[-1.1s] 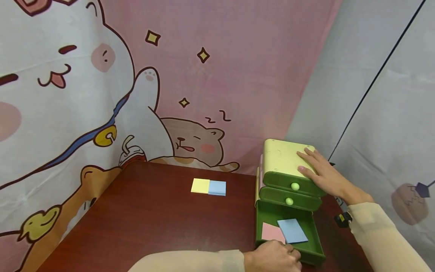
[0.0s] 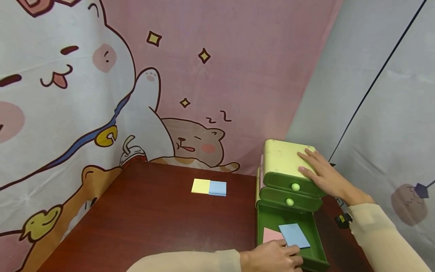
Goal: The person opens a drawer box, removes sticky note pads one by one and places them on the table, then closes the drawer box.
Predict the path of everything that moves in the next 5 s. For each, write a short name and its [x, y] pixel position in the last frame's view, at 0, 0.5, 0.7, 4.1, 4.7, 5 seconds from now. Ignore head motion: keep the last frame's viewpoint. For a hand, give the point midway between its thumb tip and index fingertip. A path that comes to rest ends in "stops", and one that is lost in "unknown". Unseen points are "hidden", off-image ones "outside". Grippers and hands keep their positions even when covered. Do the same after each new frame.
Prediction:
blue sticky note pad: [294, 236] [294, 236] [294, 236] [306, 242] [307, 234] [304, 231]
left hand: outside [306, 262] [305, 249] [309, 245] stops

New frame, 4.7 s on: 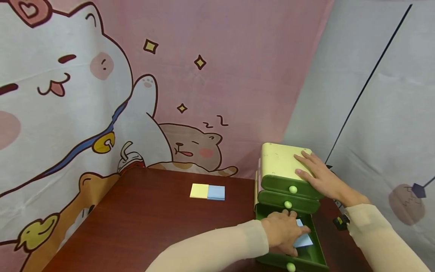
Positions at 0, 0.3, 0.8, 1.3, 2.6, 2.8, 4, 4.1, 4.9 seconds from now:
blue sticky note pad: [300, 236] [299, 233] [295, 227] [274, 220] [203, 203] [201, 202] [197, 205] stops
left hand: [310, 246] [308, 244] [305, 236] [285, 227] [213, 205] [210, 205] [201, 209] stops

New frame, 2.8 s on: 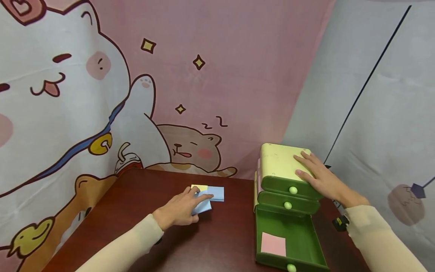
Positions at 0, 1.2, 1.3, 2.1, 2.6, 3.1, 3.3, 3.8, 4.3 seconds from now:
left hand: [210, 207] [200, 211] [200, 211] [199, 214] [200, 215] [201, 211] [204, 210] [216, 212] [226, 215]

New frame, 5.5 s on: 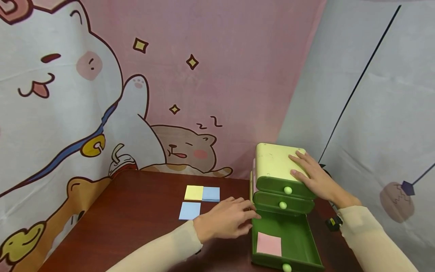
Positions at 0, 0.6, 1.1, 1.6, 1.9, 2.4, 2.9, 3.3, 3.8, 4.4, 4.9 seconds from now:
pink sticky note pad: [269, 244] [269, 244] [269, 244] [269, 244] [269, 244] [269, 244] [271, 249] [270, 248] [273, 244] [273, 234] [270, 229]
left hand: [261, 223] [274, 231] [285, 241] [290, 252] [288, 253] [289, 252] [288, 249] [285, 248] [284, 247] [285, 241] [280, 234]

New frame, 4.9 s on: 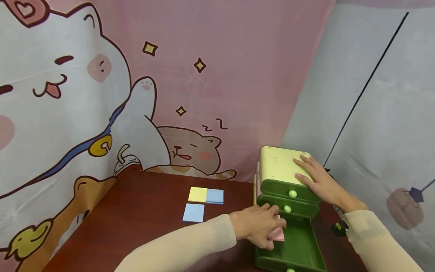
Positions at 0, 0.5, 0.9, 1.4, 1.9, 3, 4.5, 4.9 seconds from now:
pink sticky note pad: [275, 233] [269, 229] [258, 230] [241, 227] [230, 227] [218, 217] stops
left hand: [285, 239] [276, 235] [265, 235] [250, 232] [238, 231] [225, 220] stops

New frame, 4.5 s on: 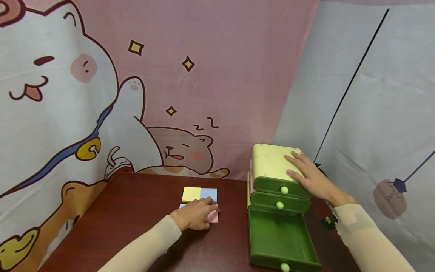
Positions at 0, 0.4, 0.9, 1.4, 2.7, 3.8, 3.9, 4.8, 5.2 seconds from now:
green plastic drawer: [282, 238] [282, 238] [282, 238] [282, 238] [282, 238] [282, 237] [282, 237] [280, 229] [280, 227]
left hand: [218, 219] [218, 218] [220, 216] [230, 215] [272, 252] outside outside [288, 259] [288, 258]

